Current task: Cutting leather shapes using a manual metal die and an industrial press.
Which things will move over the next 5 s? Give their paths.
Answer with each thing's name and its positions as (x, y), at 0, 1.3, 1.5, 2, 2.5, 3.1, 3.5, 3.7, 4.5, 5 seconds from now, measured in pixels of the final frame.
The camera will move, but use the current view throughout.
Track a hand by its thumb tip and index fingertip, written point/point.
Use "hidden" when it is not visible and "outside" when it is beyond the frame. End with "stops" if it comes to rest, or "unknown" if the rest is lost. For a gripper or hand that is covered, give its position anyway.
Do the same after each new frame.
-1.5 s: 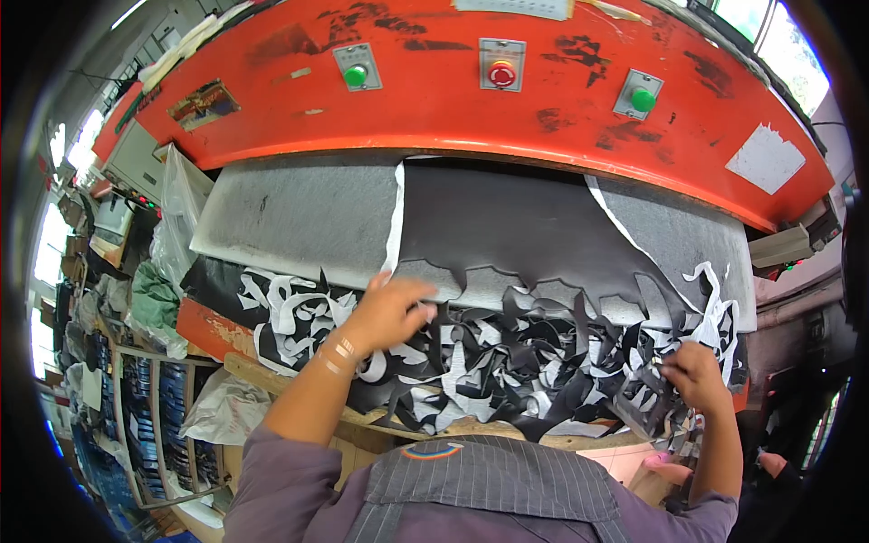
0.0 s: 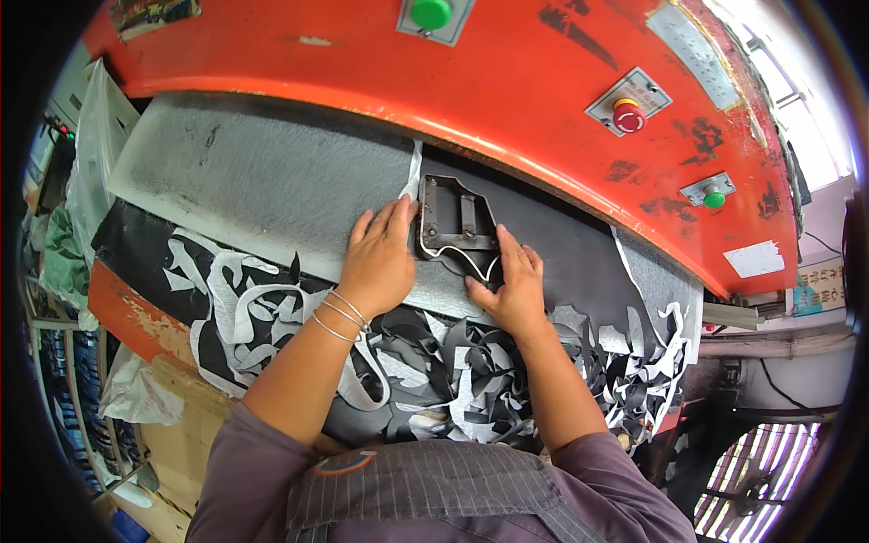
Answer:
wide metal cutting die: (458, 224) (464, 285) (465, 296) (544, 221) (512, 264) (555, 247) (548, 257) (525, 256) (506, 245) (529, 259)
black leather sheet with white edges: (536, 244) (536, 244) (536, 244) (536, 244) (536, 244) (536, 244) (503, 219) (505, 204) (543, 208) (543, 208)
sliding press table with grey cutting board: (414, 285) (416, 298) (420, 290) (440, 296) stops
black cut leather piece: hidden hidden hidden hidden (426, 228) (293, 258) stops
left hand: (402, 251)/(403, 197) (411, 479)/(415, 470) (417, 481)/(412, 465) (431, 316)/(426, 264) (455, 252)/(453, 235) (268, 236)/(248, 201) (459, 207)/(459, 203) (444, 166)/(433, 160) (447, 274)/(453, 242) (451, 281)/(453, 247)
right hand: (471, 284)/(502, 228) (447, 478)/(458, 467) (461, 483)/(466, 462) (514, 249)/(527, 209) (498, 305)/(505, 257) (530, 276)/(544, 240) (535, 308)/(551, 282) (524, 306)/(538, 279) (512, 299)/(528, 277) (518, 308)/(546, 273)

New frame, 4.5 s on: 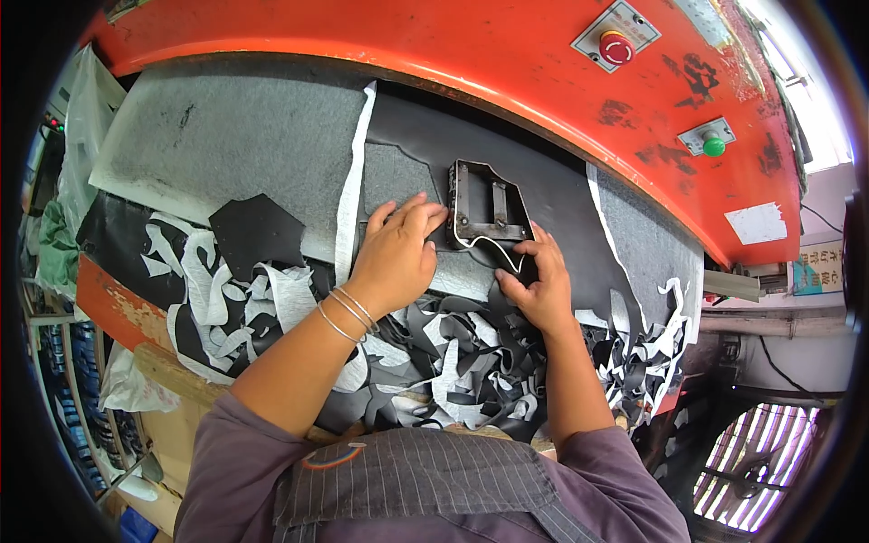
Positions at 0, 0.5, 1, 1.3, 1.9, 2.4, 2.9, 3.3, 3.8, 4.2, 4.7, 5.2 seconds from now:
wide metal cutting die: (489, 212) (514, 227) (514, 227) (514, 227) (514, 227) (621, 219) (573, 243) (587, 242) (561, 240) (561, 245) (562, 253) (600, 296)
sliding press table with grey cutting board: (414, 278) (414, 278) (414, 278) (426, 270) (421, 252) stops
black cut leather piece: hidden hidden hidden hidden hidden hidden (501, 220) (487, 216) (374, 238) (376, 255) stops
left hand: (426, 246)/(432, 210) (428, 254)/(430, 215) (393, 258)/(333, 292) (419, 477)/(426, 454) (457, 353)/(450, 327) (448, 219)/(448, 175) (508, 227)/(505, 223) (502, 236)/(496, 235) (372, 247)/(333, 190) (516, 286)/(522, 240) (520, 296)/(528, 271) (468, 209)/(461, 193)
right hand: (500, 274)/(519, 249) (507, 284)/(538, 244) (782, 315)/(798, 317) (440, 469)/(452, 443) (492, 368)/(508, 316) (582, 252)/(600, 204) (542, 289)/(554, 246) (564, 280)/(573, 251) (553, 279)/(557, 252) (561, 305)/(592, 254) (562, 304)/(593, 259) (677, 306)/(721, 279)

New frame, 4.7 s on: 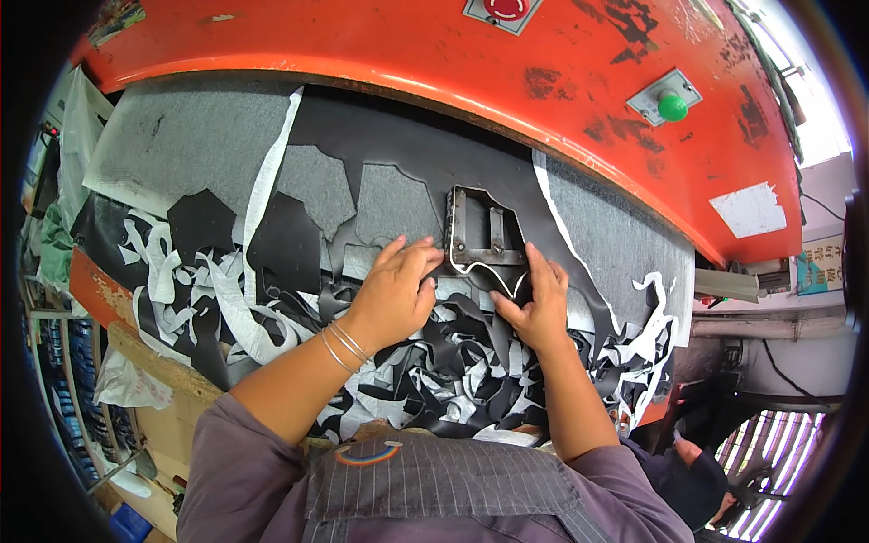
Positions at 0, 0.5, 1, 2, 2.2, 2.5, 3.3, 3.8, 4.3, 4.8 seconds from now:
wide metal cutting die: (486, 239) (493, 277) (494, 265) (495, 246) (567, 222) (632, 291) (573, 271) (586, 260) (591, 253) (595, 253)
black cut leather piece: hidden hidden hidden hidden hidden (564, 258) (457, 361) stops
left hand: (428, 283)/(436, 255) (282, 173)/(289, 162) (291, 413)/(275, 397) (416, 210)/(430, 181) (426, 202)/(444, 172) (506, 269)/(501, 221) (519, 306)/(510, 248) (518, 288)/(519, 230) (523, 282)/(523, 224) (522, 280)/(522, 220)
right hand: (494, 299)/(530, 247) (611, 293)/(680, 257) (498, 419)/(531, 391) (475, 277)/(486, 224) (531, 263)/(546, 217) (576, 312)/(592, 273) (565, 293)/(561, 250) (582, 291)/(598, 250) (583, 284)/(599, 241) (587, 280)/(603, 239)

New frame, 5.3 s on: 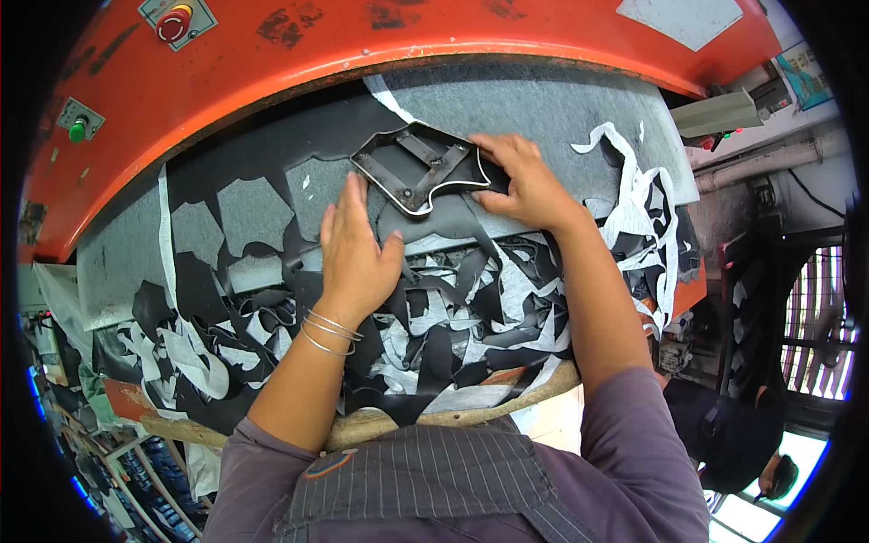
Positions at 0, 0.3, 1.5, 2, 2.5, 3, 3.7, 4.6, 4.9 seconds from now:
wide metal cutting die: (420, 166) (419, 175) (420, 170) (422, 170) (432, 175) (429, 174) (403, 192) (417, 185) (410, 185)
right hand: (483, 198)/(474, 139) (482, 207)/(474, 147) (483, 201)/(471, 141) (484, 199)/(470, 141) (495, 204)/(480, 146) (499, 200)/(480, 144) (376, 184)/(345, 192) (476, 203)/(472, 207) (460, 234)/(476, 180)

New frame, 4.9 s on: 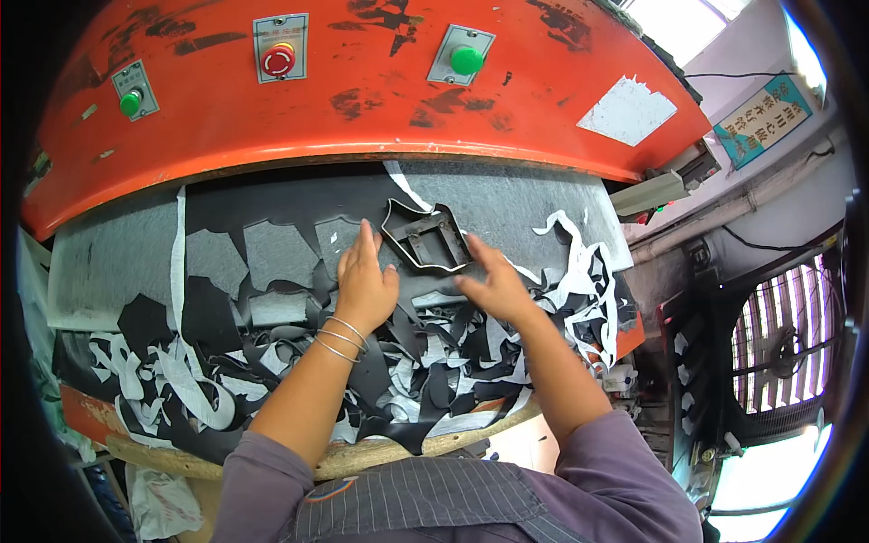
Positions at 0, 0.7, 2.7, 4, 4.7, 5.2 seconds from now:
left hand: (389, 272)/(362, 222) (398, 287)/(388, 236) (400, 278)/(391, 232) (407, 280)/(386, 229) (405, 278)/(387, 227) (387, 262)/(381, 215)
right hand: (464, 277)/(476, 238) (451, 301)/(471, 212) (469, 285)/(476, 219) (471, 263)/(472, 212) (470, 267)/(470, 213) (462, 277)/(467, 220)

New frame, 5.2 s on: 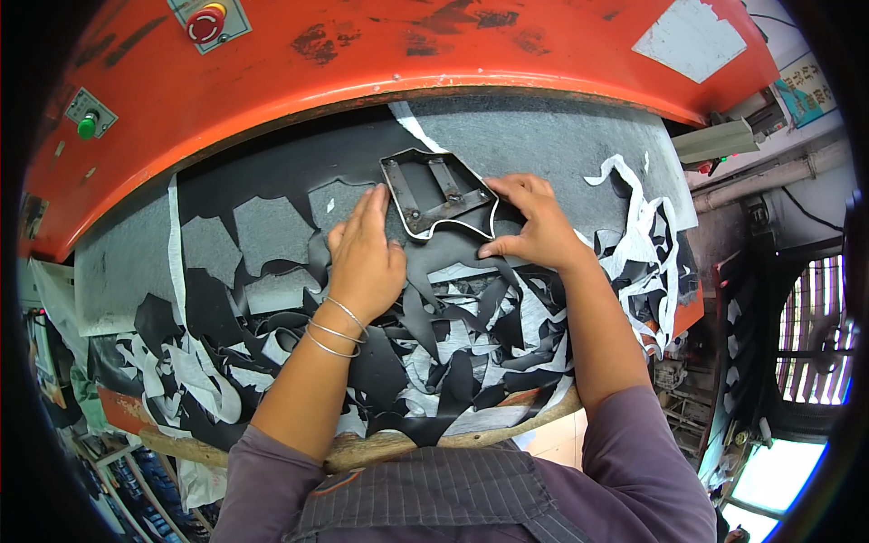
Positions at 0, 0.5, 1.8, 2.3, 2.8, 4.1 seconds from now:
wide metal cutting die: (439, 194) (448, 197) (438, 194) (430, 191) (488, 392) (476, 382)
left hand: (389, 245)/(376, 188) (388, 254)/(371, 201) (389, 247)/(366, 189) (383, 242)/(355, 184) (386, 376)/(379, 324) (410, 281)/(377, 220)
right hand: (484, 258)/(490, 184) (502, 235)/(497, 171) (506, 224)/(499, 167) (491, 233)/(493, 161) (545, 422)/(547, 394) (438, 262)/(469, 199)

